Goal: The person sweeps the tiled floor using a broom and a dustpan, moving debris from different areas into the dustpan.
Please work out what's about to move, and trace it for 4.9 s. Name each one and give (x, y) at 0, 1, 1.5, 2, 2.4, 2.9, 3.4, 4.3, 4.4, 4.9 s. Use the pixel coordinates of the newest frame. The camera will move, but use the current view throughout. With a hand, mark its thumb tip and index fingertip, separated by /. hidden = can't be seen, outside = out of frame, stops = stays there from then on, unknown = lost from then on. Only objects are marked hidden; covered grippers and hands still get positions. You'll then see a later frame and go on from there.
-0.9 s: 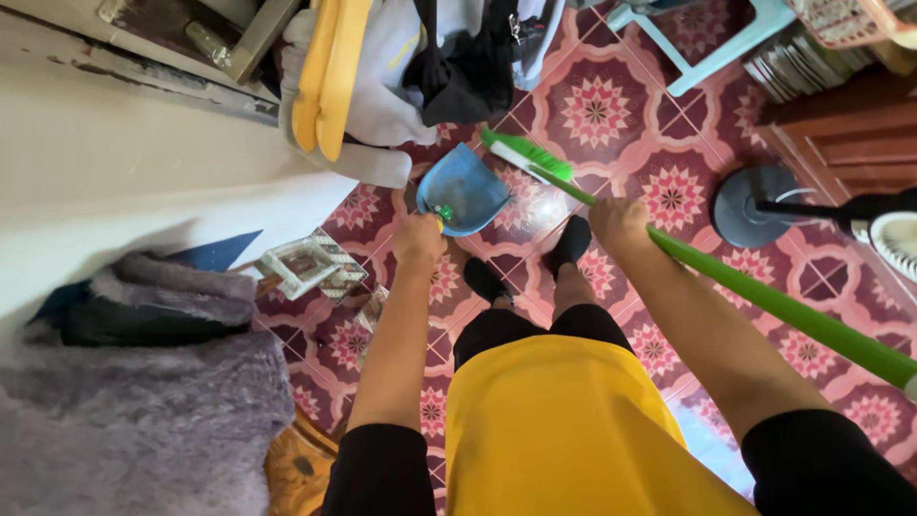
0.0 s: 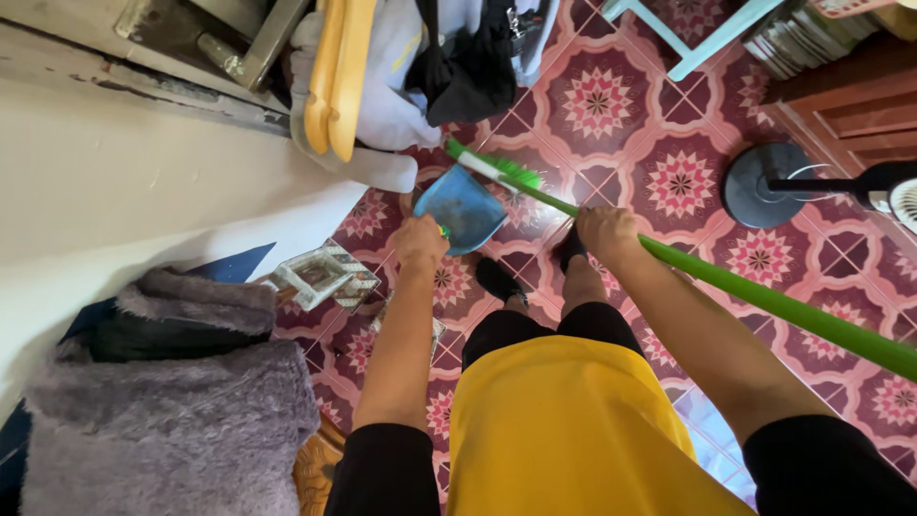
green long-handled broom: (595, 219) (552, 241) (594, 188) (547, 239) (556, 186) (520, 247) (594, 181) (626, 194) (633, 160) (574, 195)
blue dustpan with yellow handle: (458, 212) (431, 229) (432, 241) (432, 241) (412, 269) (402, 267) (413, 266) (452, 236) (455, 239) (461, 282)
left hand: (439, 240)/(430, 232) (426, 260)/(412, 251) (422, 263)/(408, 253) (421, 261)/(408, 254) (404, 287)/(386, 275) (405, 301)/(391, 292) (406, 298)/(393, 289) (441, 266)/(428, 260) (444, 273)/(431, 267) (464, 320)/(453, 320)
right hand: (585, 219)/(594, 213) (557, 247)/(561, 244) (607, 194)/(613, 198) (556, 249)/(551, 236) (573, 198)/(570, 184) (526, 253)/(524, 245) (607, 176)/(618, 179) (627, 190)/(654, 197) (639, 160)/(661, 166) (579, 196)/(588, 192)

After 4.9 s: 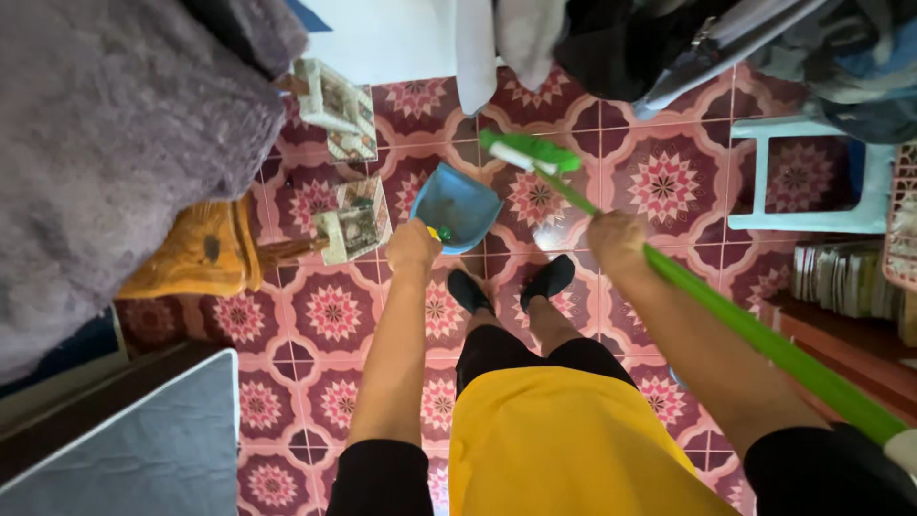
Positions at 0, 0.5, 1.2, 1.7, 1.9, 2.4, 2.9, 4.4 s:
green long-handled broom: (602, 219) (584, 202) (517, 236) (580, 223) (592, 245) (597, 274) (629, 263) (513, 83)
blue dustpan with yellow handle: (454, 209) (419, 227) (400, 244) (409, 232) (407, 234) (431, 163) (445, 182) (394, 106)
left hand: (431, 241)/(421, 234) (398, 266)/(390, 261) (390, 271)/(381, 266) (380, 313)/(370, 304) (403, 313)/(394, 297) (449, 307)/(431, 279) (457, 315)/(440, 290) (383, 88)/(384, 82)
right hand: (605, 222)/(615, 226) (599, 212)/(610, 200) (530, 246)/(529, 237) (588, 231)/(593, 229) (601, 257)/(606, 250) (604, 273)/(618, 268) (635, 266)/(637, 254) (482, 105)/(484, 100)

